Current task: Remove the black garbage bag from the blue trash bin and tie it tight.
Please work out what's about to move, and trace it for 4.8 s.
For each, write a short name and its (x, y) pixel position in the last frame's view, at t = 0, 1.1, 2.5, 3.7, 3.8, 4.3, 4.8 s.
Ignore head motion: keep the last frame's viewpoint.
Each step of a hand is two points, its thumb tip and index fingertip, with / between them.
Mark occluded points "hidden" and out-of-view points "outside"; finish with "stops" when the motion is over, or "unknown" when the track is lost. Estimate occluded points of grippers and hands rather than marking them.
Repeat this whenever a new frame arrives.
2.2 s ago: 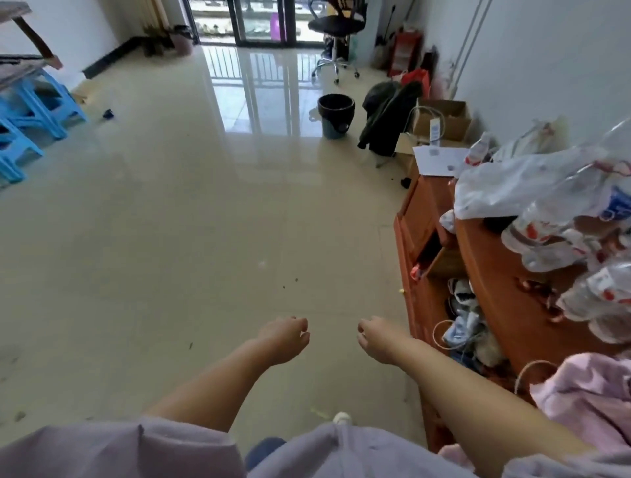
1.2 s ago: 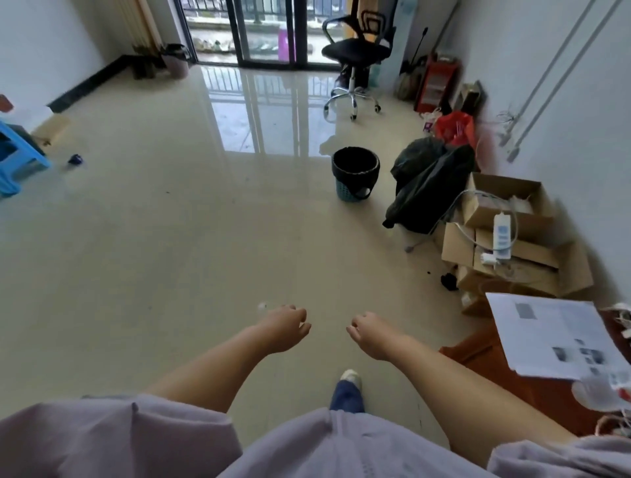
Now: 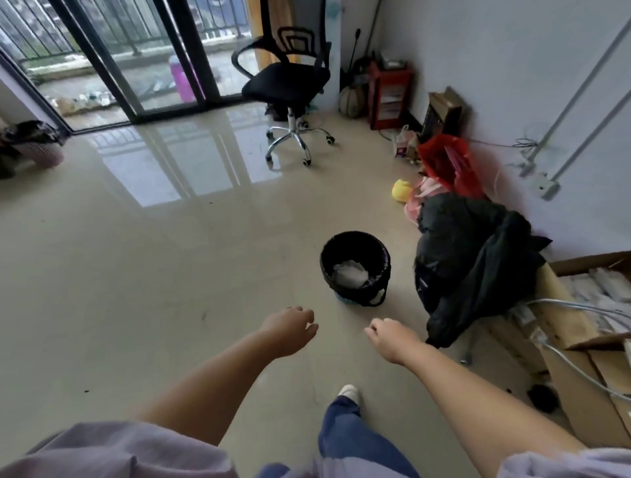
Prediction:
black garbage bag: (355, 266) (347, 262) (335, 253) (327, 261) (326, 261) (325, 265) (328, 267)
left hand: (317, 320)/(311, 318) (327, 253)/(326, 261) (309, 244)/(309, 244) (330, 265)/(337, 258) (333, 272)/(340, 265) (306, 241)/(307, 245) (316, 247)/(322, 240)
right hand: (366, 325)/(373, 334) (373, 272)/(373, 278) (365, 258)/(365, 257) (326, 250)/(326, 249) (329, 255)/(328, 252) (332, 266)/(329, 264) (330, 271)/(325, 269)

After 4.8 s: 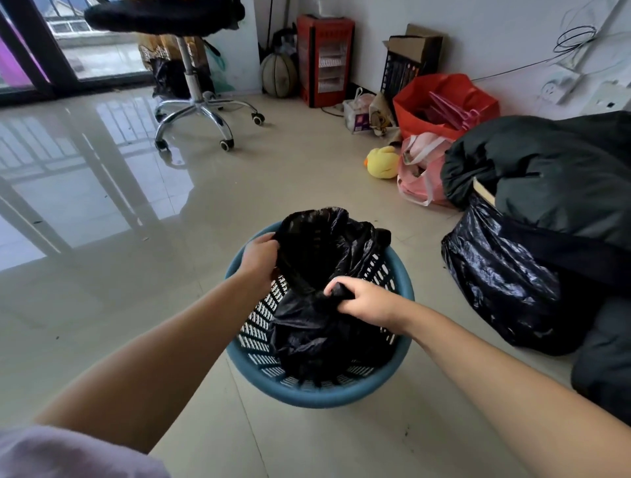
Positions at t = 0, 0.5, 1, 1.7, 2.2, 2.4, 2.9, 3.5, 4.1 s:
black garbage bag: (325, 296) (339, 294) (327, 294) (312, 270) (346, 184) (336, 273) (355, 373) (336, 318) (337, 320)
blue plastic mesh trash bin: (319, 315) (319, 315) (319, 315) (312, 298) (223, 240) (237, 232) stops
left hand: (278, 251)/(291, 232) (318, 284)/(351, 287) (293, 263)/(312, 267) (244, 285)/(252, 275) (209, 242)/(204, 245) (239, 253)/(239, 250) (331, 280)/(334, 285) (243, 179)/(251, 186) (369, 264)/(371, 253)
right hand: (331, 304)/(320, 301) (334, 272)/(327, 269) (331, 286)/(329, 234) (332, 215)/(326, 205) (388, 145)/(383, 128) (348, 226)/(340, 212) (361, 306)/(324, 298) (420, 269)/(423, 270) (375, 229)/(368, 229)

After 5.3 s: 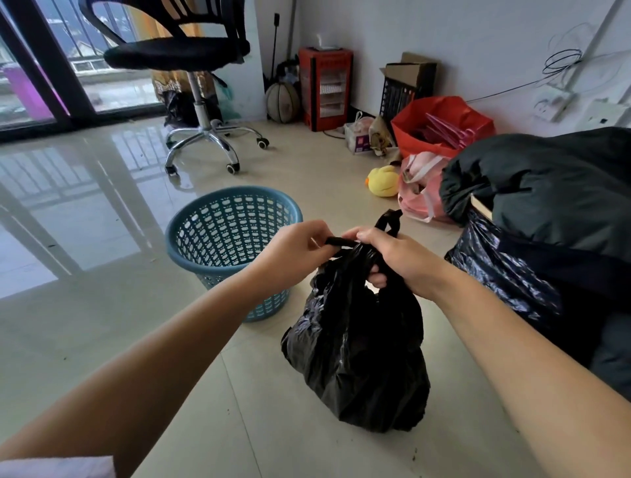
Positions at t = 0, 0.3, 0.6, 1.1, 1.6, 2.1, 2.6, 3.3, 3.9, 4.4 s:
black garbage bag: (360, 345) (354, 346) (357, 363) (342, 380) (334, 380) (332, 378) (326, 369) (348, 378) (350, 384) (402, 424)
left hand: (335, 245)/(336, 246) (346, 240)/(345, 218) (339, 266)/(350, 267) (336, 279)/(347, 282) (233, 318)/(241, 325) (246, 317)/(262, 308) (331, 280)/(330, 276) (331, 293)/(335, 295) (337, 347)/(324, 359) (345, 298)/(319, 308)
right hand: (353, 234)/(343, 250) (347, 228)/(332, 258) (347, 251)/(352, 271) (333, 276)/(328, 264) (416, 325)/(424, 350) (405, 286)/(406, 297) (326, 303)/(318, 300) (339, 297)/(344, 303) (346, 352)/(356, 363) (382, 314)/(419, 321)

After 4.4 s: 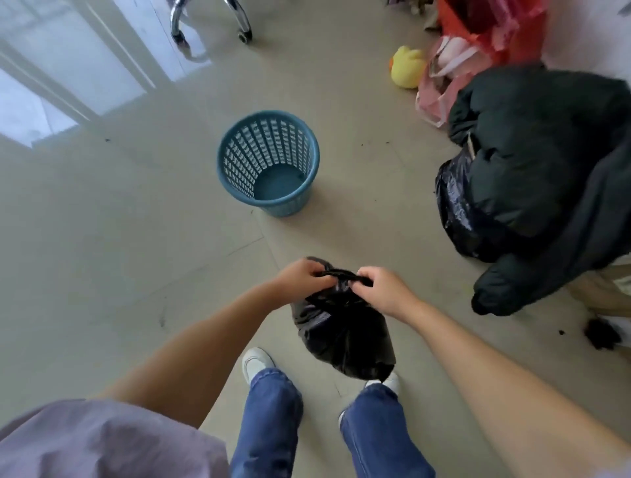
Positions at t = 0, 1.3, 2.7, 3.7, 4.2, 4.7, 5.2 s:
black garbage bag: (345, 325) outside hidden hidden hidden hidden hidden

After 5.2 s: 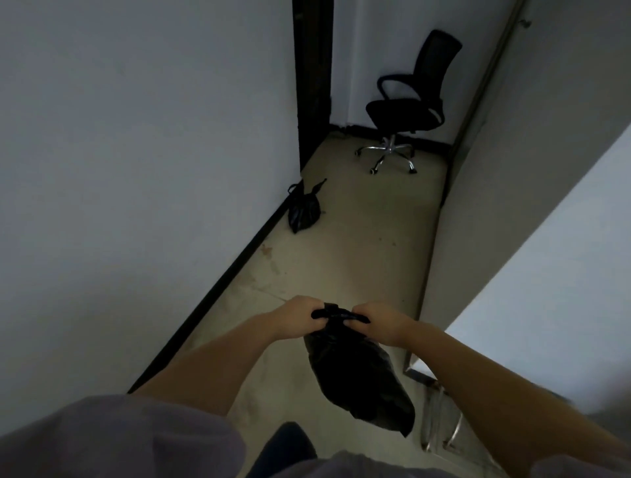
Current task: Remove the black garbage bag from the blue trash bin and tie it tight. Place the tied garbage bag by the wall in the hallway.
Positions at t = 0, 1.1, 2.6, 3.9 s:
black garbage bag: (355, 373) (306, 213) (278, 231) (278, 231)
left hand: (323, 319)/(317, 322) (285, 162)/(284, 163) (250, 176)/(251, 180) (242, 143)/(237, 143)
right hand: (345, 320)/(359, 328) (291, 158)/(298, 162) (277, 197)/(275, 195) (265, 126)/(259, 129)

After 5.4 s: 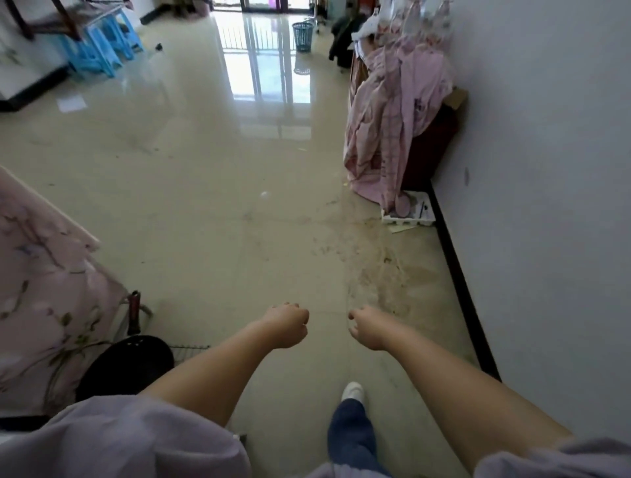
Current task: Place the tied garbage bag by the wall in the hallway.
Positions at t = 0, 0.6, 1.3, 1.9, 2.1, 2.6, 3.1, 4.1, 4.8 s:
left hand: (302, 321)/(303, 317) (288, 212)/(287, 216) (264, 124)/(264, 129) (255, 83)/(255, 88) (244, 70)/(245, 75) (238, 42)/(238, 47) (229, 24)/(229, 28) outside outside
right hand: (350, 325)/(353, 314) (334, 205)/(334, 205) (300, 122)/(302, 125) (280, 79)/(282, 84) (269, 66)/(272, 72) (257, 38)/(260, 43) (245, 23)/(247, 27) outside outside

